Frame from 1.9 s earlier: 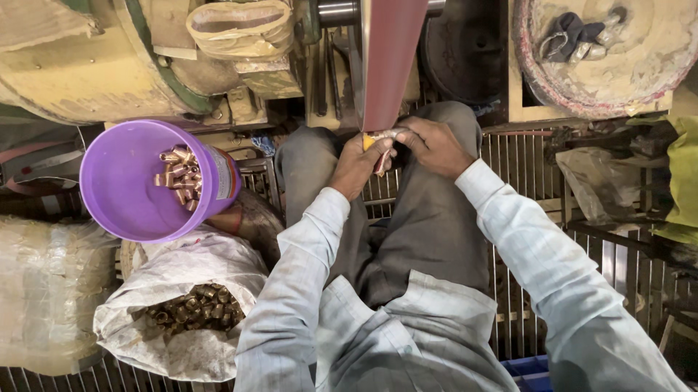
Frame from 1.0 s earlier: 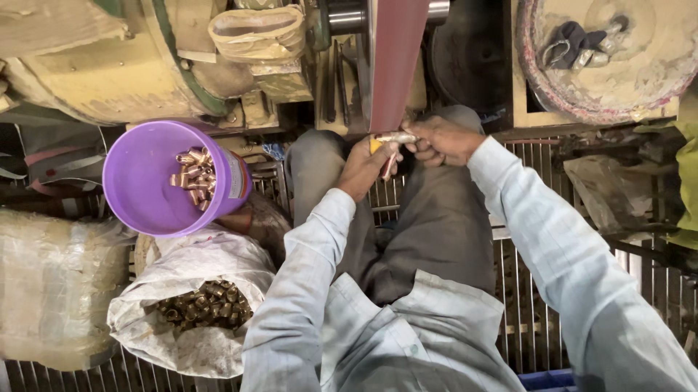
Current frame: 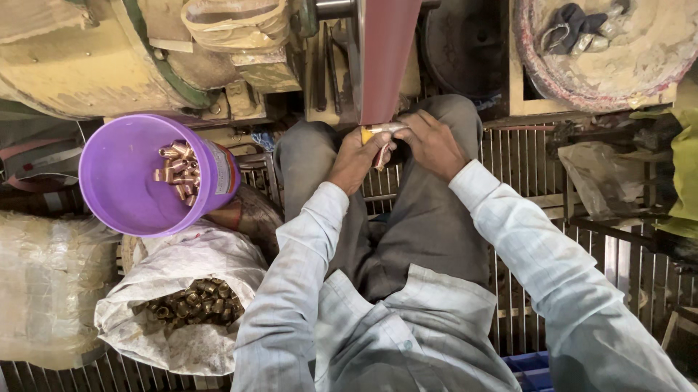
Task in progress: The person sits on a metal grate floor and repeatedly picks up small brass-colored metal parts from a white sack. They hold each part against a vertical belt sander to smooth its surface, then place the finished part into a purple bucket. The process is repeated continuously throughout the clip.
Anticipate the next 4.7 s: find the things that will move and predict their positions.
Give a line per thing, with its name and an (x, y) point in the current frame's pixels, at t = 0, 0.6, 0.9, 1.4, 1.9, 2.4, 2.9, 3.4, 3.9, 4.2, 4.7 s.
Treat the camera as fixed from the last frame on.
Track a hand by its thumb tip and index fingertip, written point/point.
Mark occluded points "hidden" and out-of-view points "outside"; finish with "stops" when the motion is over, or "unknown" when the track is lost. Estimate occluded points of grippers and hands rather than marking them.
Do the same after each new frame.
tape-wrapped holder stick: (393, 127) (391, 131) (393, 131) (399, 131) (394, 129) (392, 126) (390, 165) (352, 237) (339, 240) (338, 225) (361, 240)
yellow and red folded pad: (371, 139) (370, 141) (371, 142) (372, 143) (371, 142) (371, 139) (364, 170) (314, 254) (308, 233) (215, 226) hidden
small brass fitting: (374, 128) (374, 131) (375, 131) (378, 131) (375, 130) (376, 128) (372, 161) (328, 235) (325, 237) hidden hidden
left hand: (387, 134)/(394, 133) (388, 135)/(392, 136) (387, 135)/(394, 135) (388, 139)/(392, 137) (387, 138)/(391, 135) (388, 135)/(392, 134) (382, 173)/(381, 158) (295, 245)/(321, 212) (316, 221)/(324, 230) (210, 212)/(233, 216) (109, 203)/(116, 206)
right hand: (400, 131)/(400, 123) (400, 124)/(405, 134) (399, 117)/(405, 143) (398, 114)/(409, 139) (398, 134)/(395, 120) (399, 128)/(399, 126) (402, 157)/(405, 182) (356, 224)/(363, 251) (338, 255)/(350, 241) (339, 241)/(345, 224) (365, 249)/(366, 234)

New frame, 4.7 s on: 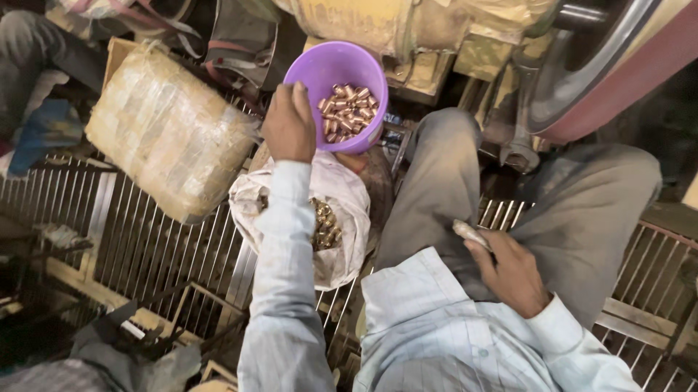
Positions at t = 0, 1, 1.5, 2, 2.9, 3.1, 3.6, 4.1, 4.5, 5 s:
tape-wrapped holder stick: (471, 235) (460, 233) (461, 234) (461, 223) (472, 230) (470, 230) (465, 232) (474, 237) (481, 230) (482, 238)
yellow and red folded pad: hidden hidden hidden (298, 213) (428, 224) (428, 225) (428, 228) (431, 229) (425, 221) (465, 224)
small brass fitting: hidden hidden hidden hidden (451, 222) (450, 223) (451, 226) (455, 226) (459, 219) (468, 228)
left hand: (300, 89)/(298, 95) (335, 227)/(334, 223) (324, 236)/(327, 229) (320, 219)/(312, 212) (446, 230)/(453, 218) (447, 232)/(452, 219) (448, 233)/(452, 224) (452, 228)/(453, 217) (432, 209)/(438, 198) (457, 213)/(462, 192)
right hand: (472, 244)/(477, 232) (472, 238)/(456, 243) (474, 242)/(463, 247) (468, 232)/(464, 221) (478, 248)/(484, 225) (478, 250)/(480, 227) (478, 258)/(474, 226) (468, 245)/(475, 227) (478, 241)/(487, 221) (480, 257)/(495, 234)

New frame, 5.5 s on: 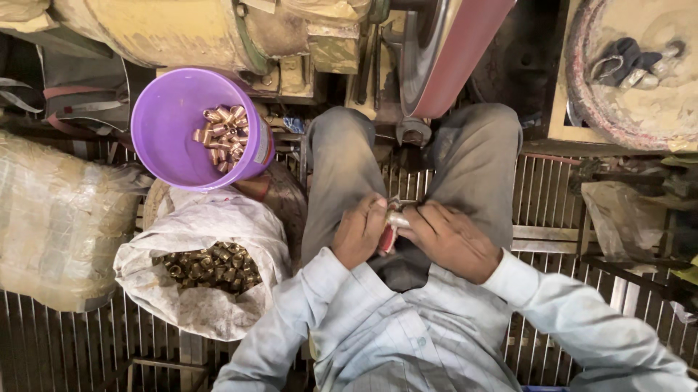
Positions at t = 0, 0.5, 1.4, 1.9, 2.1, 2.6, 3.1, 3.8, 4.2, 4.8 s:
tape-wrapped holder stick: (399, 220) (390, 199) (405, 195) (419, 213) (427, 205) (432, 146) (428, 127) (432, 127) (430, 127) (423, 128)
yellow and red folded pad: (387, 234) (377, 211) (378, 206) (386, 210) (388, 204) (401, 151) (401, 135) stops
small brass fitting: hidden hidden (390, 192) (399, 209) (403, 203) (412, 144) (409, 126) stops
left hand: (378, 199)/(386, 207) (369, 175)/(378, 190) (360, 179)/(379, 180) (401, 223)/(402, 193) (404, 213)/(407, 191) (413, 154)/(420, 148) (415, 133)/(421, 134) (419, 134)/(427, 133) stops
right hand: (402, 234)/(408, 213) (386, 209)/(403, 201) (411, 183)/(412, 207) (424, 198)/(424, 226) (425, 207)/(424, 200) (435, 152)/(437, 137) (433, 132)/(433, 123) (439, 132)/(437, 121) (436, 131)/(434, 120) (434, 125)/(436, 132)

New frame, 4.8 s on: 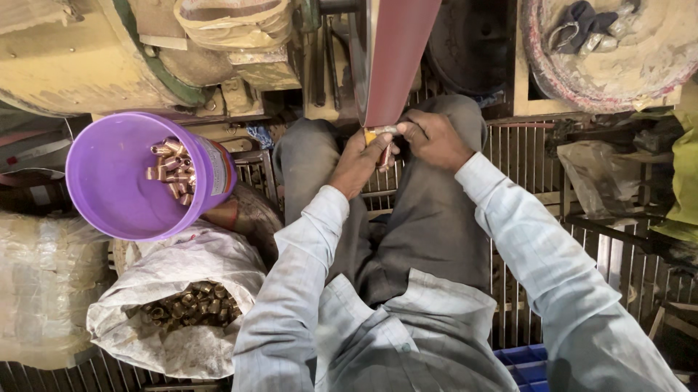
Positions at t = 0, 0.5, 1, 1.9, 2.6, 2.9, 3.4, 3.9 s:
right hand: (400, 124)/(404, 131) (401, 118)/(404, 135) (407, 135)/(407, 135) (399, 131)/(399, 126) (398, 122)/(400, 143) (399, 119)/(404, 145) (405, 121)/(407, 142) (402, 138)/(402, 126)

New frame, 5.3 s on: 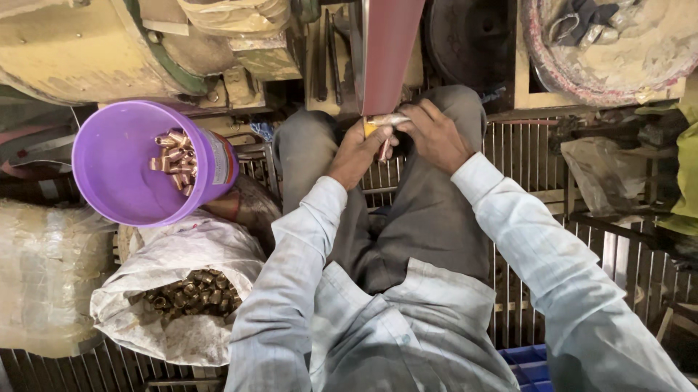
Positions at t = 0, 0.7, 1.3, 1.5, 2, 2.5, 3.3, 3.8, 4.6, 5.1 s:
tape-wrapped holder stick: (396, 119) (391, 122) (403, 124) (391, 164) (375, 244) (359, 245) (380, 243) (362, 249) (365, 251) (366, 254)
yellow and red folded pad: (372, 131) (371, 133) (375, 137) (365, 171) (340, 237) (325, 236) hidden hidden hidden hidden
small brass fitting: (377, 120) (376, 123) (381, 125) (372, 162) (352, 241) (343, 243) hidden hidden hidden hidden
left hand: (388, 128)/(394, 124) (387, 127)/(392, 128) (390, 135)/(397, 131) (379, 174)/(382, 154) (330, 239)/(333, 208) (332, 227)/(338, 231) (81, 213)/(97, 207) (242, 275)/(230, 274) (250, 265)/(238, 266) (254, 276)/(240, 264)
right hand: (403, 123)/(402, 112) (400, 115)/(407, 126) (402, 109)/(416, 135) (408, 156)/(413, 181) (369, 255)/(374, 233) (357, 259)/(372, 251) (381, 254)/(387, 239) (364, 261)/(368, 244) (367, 262)/(370, 246) (369, 265)/(369, 248)

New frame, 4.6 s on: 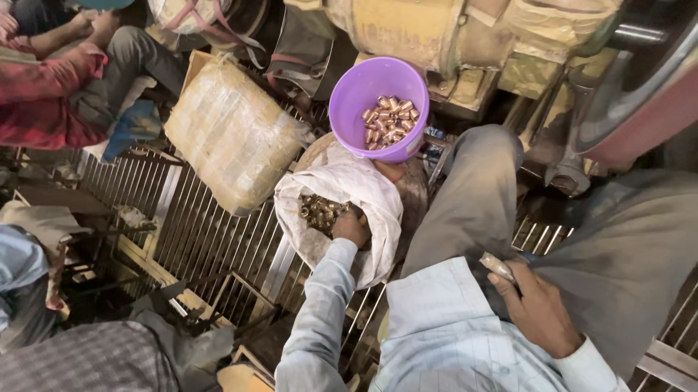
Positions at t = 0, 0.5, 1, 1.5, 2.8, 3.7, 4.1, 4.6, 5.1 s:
tape-wrapped holder stick: (498, 268) (498, 271) (498, 269) (496, 267) (503, 272) (510, 280) (524, 276) (520, 272) (526, 261)
yellow and red folded pad: hidden hidden (359, 220) (359, 219) (444, 261) (453, 258) (450, 236) (509, 253) (506, 263)
small brass fitting: hidden hidden hidden hidden (476, 264) (488, 268) (501, 263) (506, 259) (515, 253)
left hand: (365, 222)/(356, 216) (365, 231)/(361, 215) (362, 223)/(354, 209) (359, 217)/(357, 211) (468, 273)/(473, 254) (479, 273)/(486, 256) (457, 225)/(464, 221) (500, 242)/(513, 229) (520, 243)/(516, 239)
right hand: (497, 277)/(504, 267) (497, 281)/(502, 268) (498, 280)/(503, 270) (497, 279)/(501, 267) (506, 288)/(513, 259) (507, 294)/(513, 272) (518, 290)/(532, 267) (517, 288)/(532, 267) (520, 271)/(547, 269)

